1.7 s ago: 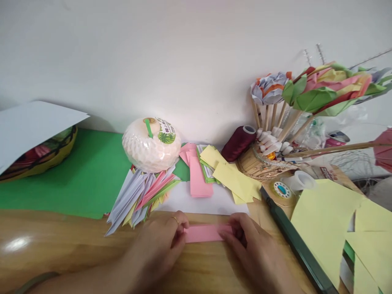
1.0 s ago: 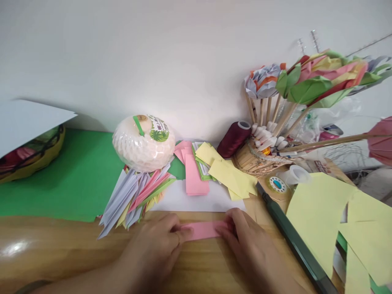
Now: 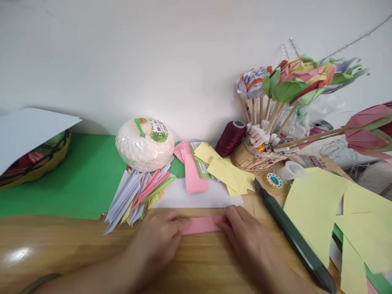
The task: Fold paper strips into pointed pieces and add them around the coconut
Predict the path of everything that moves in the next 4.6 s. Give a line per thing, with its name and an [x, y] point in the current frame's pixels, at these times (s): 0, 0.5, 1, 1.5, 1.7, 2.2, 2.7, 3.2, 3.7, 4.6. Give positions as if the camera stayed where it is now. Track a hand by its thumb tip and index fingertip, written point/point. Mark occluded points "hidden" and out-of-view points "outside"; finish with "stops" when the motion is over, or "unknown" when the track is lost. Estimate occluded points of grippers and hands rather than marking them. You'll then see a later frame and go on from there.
pink paper strip: [202, 225] [201, 223] [207, 224] [208, 224] [205, 224] [206, 224] [204, 224] [203, 223] [204, 227] [215, 228]
left hand: [179, 221]/[189, 232] [176, 218]/[185, 219] [190, 236]/[203, 227] [188, 244]/[199, 230] [175, 249]/[186, 228] [174, 254]/[184, 229] [173, 249]/[184, 227] [177, 249]/[185, 229] [177, 242]/[183, 226] [196, 262]/[199, 253]
right hand: [222, 216]/[226, 229] [221, 215]/[226, 228] [228, 219]/[231, 232] [223, 261]/[206, 240] [238, 258]/[218, 238] [208, 255]/[192, 233] [239, 253]/[218, 230] [231, 248]/[212, 230] [222, 226]/[220, 229] [223, 259]/[209, 247]

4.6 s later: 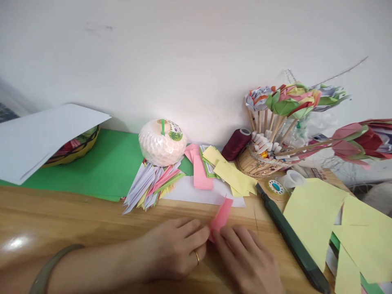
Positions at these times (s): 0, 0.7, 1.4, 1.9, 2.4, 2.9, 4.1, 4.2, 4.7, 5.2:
pink paper strip: [219, 220] [216, 223] [213, 216] [213, 216] [213, 216] [210, 225] [217, 248] stops
left hand: [201, 246]/[203, 241] [196, 244]/[199, 234] [194, 248]/[194, 243] [196, 244]/[202, 235] [197, 247]/[200, 239] [193, 238]/[194, 233] [195, 230]/[204, 223] [194, 229]/[203, 224] stops
right hand: [226, 244]/[213, 237] [217, 237]/[212, 245] [213, 228]/[213, 240] [213, 227]/[214, 239] [212, 226]/[215, 237] [213, 254]/[198, 238] [218, 226]/[207, 223] [216, 227]/[207, 222] [216, 228]/[208, 223] [231, 228]/[221, 235]

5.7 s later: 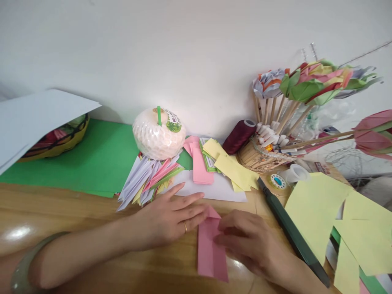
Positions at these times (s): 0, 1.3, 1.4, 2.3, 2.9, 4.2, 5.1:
pink paper strip: [212, 243] [208, 209] [208, 209] [208, 209] [214, 238] [214, 245] [214, 242]
left hand: [192, 222]/[206, 216] [194, 243]/[191, 245] [194, 244]/[192, 245] [197, 236]/[202, 232] [199, 231]/[202, 226] [195, 232]/[205, 224] [194, 232]/[202, 224]
right hand: [227, 238]/[216, 244] [211, 221]/[214, 231] [211, 221]/[214, 229] [218, 220]/[216, 228] [220, 214]/[214, 214] [223, 232]/[209, 228] [230, 226]/[221, 234]

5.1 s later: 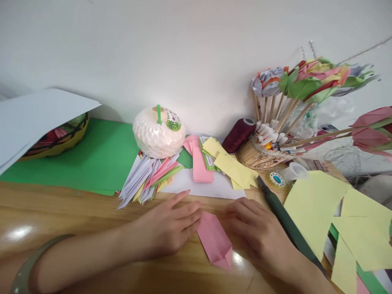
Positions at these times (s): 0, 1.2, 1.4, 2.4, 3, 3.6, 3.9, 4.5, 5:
pink paper strip: [214, 239] [206, 215] [206, 216] [206, 213] [206, 214] stops
left hand: [194, 229]/[202, 221] [190, 215]/[189, 225] [192, 219]/[191, 224] [188, 213]/[192, 220] [187, 211]/[190, 218] [200, 215]/[195, 221] [195, 219]/[191, 222] [200, 228]/[206, 242] [189, 212]/[194, 214]
right hand: [230, 224]/[221, 231] [222, 225]/[221, 233] [223, 223]/[221, 231] [222, 216]/[220, 227] [220, 215]/[222, 224] [229, 227]/[214, 228] [237, 214]/[227, 224] [215, 218]/[217, 226] [223, 209]/[221, 211]

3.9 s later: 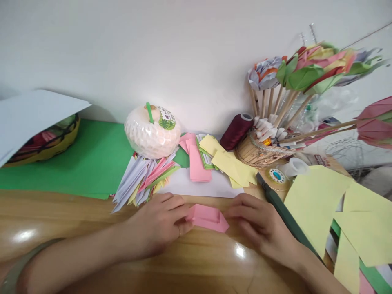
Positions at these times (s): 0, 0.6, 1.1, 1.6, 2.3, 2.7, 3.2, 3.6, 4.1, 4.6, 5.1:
pink paper strip: [207, 218] [206, 220] [205, 217] [205, 219] [206, 218] [204, 216] [205, 212] [204, 211] [204, 212] [209, 211] [205, 208]
left hand: [192, 220]/[188, 223] [197, 230]/[203, 243] [186, 212]/[192, 215] [192, 216]/[194, 219] [191, 232]/[196, 225] [193, 219]/[190, 224] [192, 213]/[192, 222] [189, 212]/[191, 221] [188, 210]/[189, 217] [191, 212]/[210, 216] [198, 238]/[202, 216]
right hand: [235, 214]/[225, 224] [212, 220]/[215, 227] [220, 209]/[219, 211] [221, 218]/[210, 216] [223, 220]/[216, 221] [221, 218]/[218, 222] [223, 215]/[216, 220] [220, 210]/[217, 218] [219, 205]/[219, 212] [222, 207]/[217, 207] [224, 249]/[201, 222]

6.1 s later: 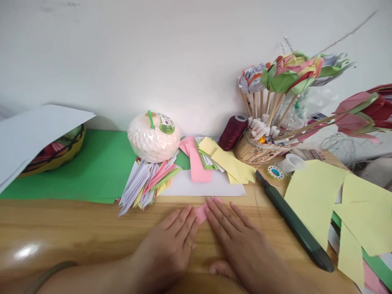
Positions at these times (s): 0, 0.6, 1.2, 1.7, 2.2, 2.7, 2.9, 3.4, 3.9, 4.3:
left hand: [196, 239]/[199, 220] [190, 244]/[200, 223] [190, 246]/[200, 223] [190, 246]/[200, 223] [188, 246]/[199, 221] [187, 246]/[198, 223] [188, 245]/[199, 223] [188, 243]/[198, 223] [193, 219]/[191, 226] [184, 210]/[183, 217]
right hand: [203, 266]/[205, 211] [202, 258]/[207, 210] [207, 249]/[210, 206] [216, 206]/[216, 208] [217, 203]/[220, 212] [217, 205]/[220, 210] [220, 200]/[225, 206] [214, 238]/[204, 203] [213, 224]/[209, 226] [212, 210]/[214, 214]

